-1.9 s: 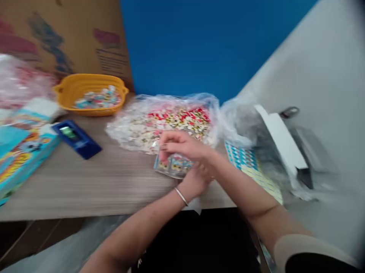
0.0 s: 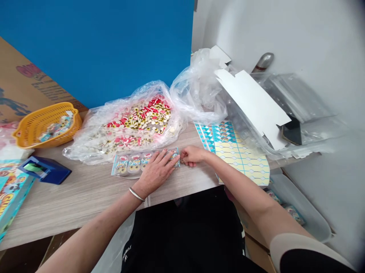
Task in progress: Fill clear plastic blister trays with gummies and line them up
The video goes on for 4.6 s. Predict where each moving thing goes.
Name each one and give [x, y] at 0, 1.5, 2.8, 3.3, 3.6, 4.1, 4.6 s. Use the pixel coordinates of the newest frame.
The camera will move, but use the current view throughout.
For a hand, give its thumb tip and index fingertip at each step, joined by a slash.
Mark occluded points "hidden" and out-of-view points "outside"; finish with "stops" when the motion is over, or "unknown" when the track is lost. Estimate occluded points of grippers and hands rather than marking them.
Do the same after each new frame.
clear blister tray filled with gummies: [146, 162] [170, 159] [171, 160] [171, 159] [172, 160] [172, 161] [169, 160]
left hand: [173, 168]/[179, 157] [183, 165]/[183, 151] [169, 175]/[176, 156] [165, 175]/[174, 157] [158, 180]/[166, 161] [158, 181]/[165, 163] [189, 162]/[193, 146]
right hand: [182, 164]/[182, 162] [199, 154]/[199, 153] [184, 161]/[187, 165] [168, 174]/[170, 176] [168, 173]/[171, 175] [159, 179]/[162, 181] [159, 174]/[160, 167]

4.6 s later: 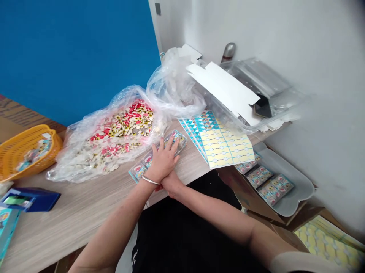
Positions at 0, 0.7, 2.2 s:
right hand: [151, 174]/[151, 168] [185, 146]/[185, 144] [177, 147]/[180, 152]

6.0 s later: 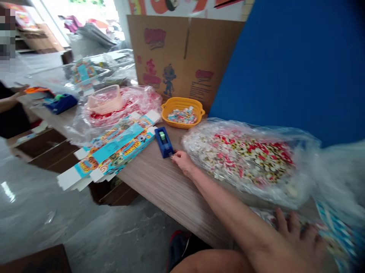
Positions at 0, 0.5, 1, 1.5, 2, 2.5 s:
clear blister tray filled with gummies: hidden [280, 222] [299, 234] [290, 228] [286, 227] [292, 229]
right hand: [170, 157]/[172, 159] outside [354, 272]/outside [325, 249]/[326, 264] [322, 253]/[325, 258] [327, 253]/[318, 242]

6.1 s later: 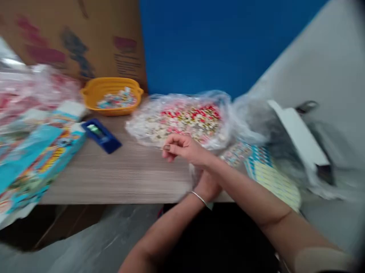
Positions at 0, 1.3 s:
right hand: [164, 151]/[167, 153] [227, 177]/[233, 184]

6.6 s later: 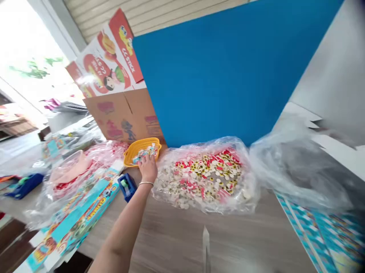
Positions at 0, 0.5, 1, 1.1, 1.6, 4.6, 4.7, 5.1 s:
orange plastic basket of wrapped gummies: [143, 152] [141, 154] [174, 171] [217, 214] outside hidden hidden [191, 173]
left hand: [156, 162]/[156, 159] [153, 170]/[149, 166] [159, 191]/[165, 189] [180, 224]/[189, 221] outside unknown

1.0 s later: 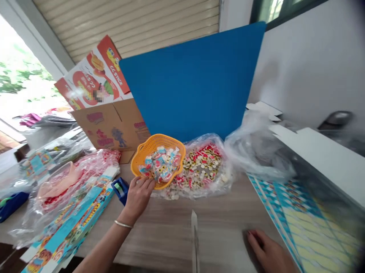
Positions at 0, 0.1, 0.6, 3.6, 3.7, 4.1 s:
orange plastic basket of wrapped gummies: [159, 161] [191, 186] [218, 226] hidden hidden [172, 160]
small clear plastic blister shell: hidden hidden hidden outside outside [273, 223]
left hand: [150, 186]/[156, 184] [170, 207]/[178, 205] [186, 243]/[193, 239] unknown
right hand: [251, 234]/[251, 241] [256, 232]/[253, 237] [266, 232]/[262, 230] outside outside [279, 231]/[285, 246]

